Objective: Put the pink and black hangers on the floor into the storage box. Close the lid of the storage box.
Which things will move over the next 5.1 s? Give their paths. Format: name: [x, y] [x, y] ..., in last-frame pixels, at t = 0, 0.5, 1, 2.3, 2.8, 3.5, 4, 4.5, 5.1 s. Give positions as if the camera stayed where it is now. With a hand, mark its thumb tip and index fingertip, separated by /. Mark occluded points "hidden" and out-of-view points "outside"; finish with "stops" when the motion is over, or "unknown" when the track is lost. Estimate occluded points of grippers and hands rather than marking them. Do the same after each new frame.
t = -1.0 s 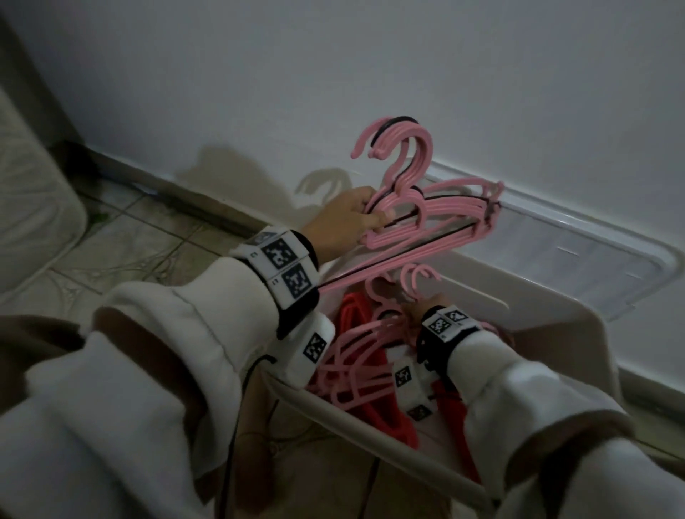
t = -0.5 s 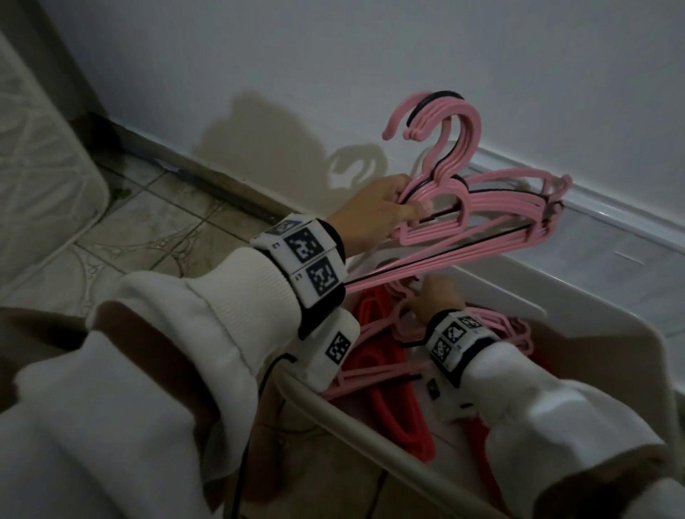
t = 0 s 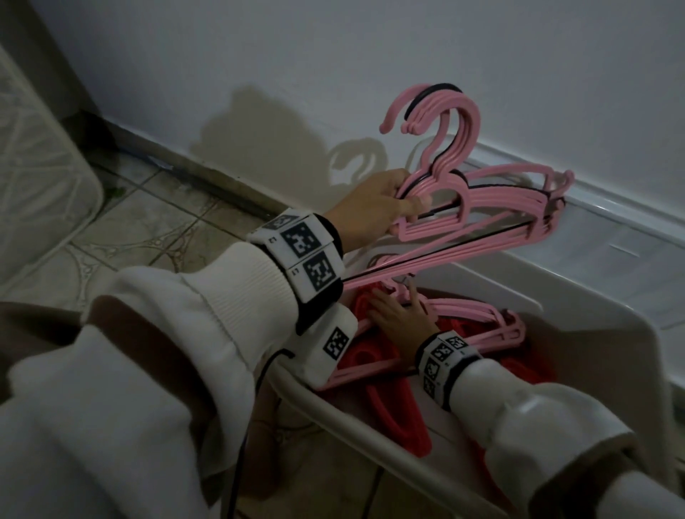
bunch of pink and black hangers: [447, 219] [469, 272] [495, 354] [463, 392] [468, 392] [459, 393] [456, 390] [451, 392] [451, 392]
bunch of pink hangers: [417, 337] [400, 332] [393, 331] [393, 331] [393, 331] [397, 331] [398, 329] [396, 338] [396, 338]
left hand: [428, 197]/[422, 202] [465, 266]/[468, 254] [513, 369]/[528, 334] [443, 431]/[451, 423] [464, 409]/[468, 410] [449, 358]/[466, 348] [443, 357]/[466, 347] [472, 298]/[482, 296] [464, 151]/[462, 135]
right hand: [397, 355]/[370, 311] [471, 342]/[465, 314] [602, 310]/[573, 330] [514, 430]/[496, 399] [507, 395]/[504, 384] [514, 375]/[510, 346] [506, 375]/[502, 373] [565, 326]/[563, 317] outside

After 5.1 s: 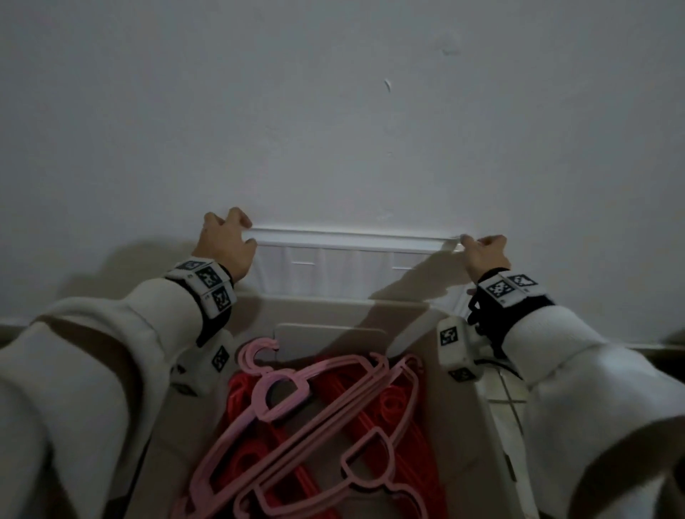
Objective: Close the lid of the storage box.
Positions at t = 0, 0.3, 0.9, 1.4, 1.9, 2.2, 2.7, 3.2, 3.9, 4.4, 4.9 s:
white storage box lid: [353, 273] [351, 275] [351, 262] [349, 283] [341, 408] [334, 447] [329, 424] [341, 391] stops
left hand: [250, 238]/[247, 225] [239, 239]/[235, 226] [196, 220]/[206, 216] [104, 260]/[145, 232] outside/[127, 501] outside [170, 483]/[153, 444] [177, 418]/[163, 410] [183, 417]/[134, 411] [176, 419]/[151, 383] [172, 422]/[151, 382]
right hand: [460, 235]/[478, 243] [464, 245]/[465, 257] [496, 179]/[494, 195] [570, 223]/[541, 251] [550, 476]/[533, 443] [520, 510]/[529, 476] [467, 471]/[489, 441] [488, 418]/[505, 404] [494, 418]/[529, 409] [494, 417]/[516, 409] [494, 416]/[508, 407]

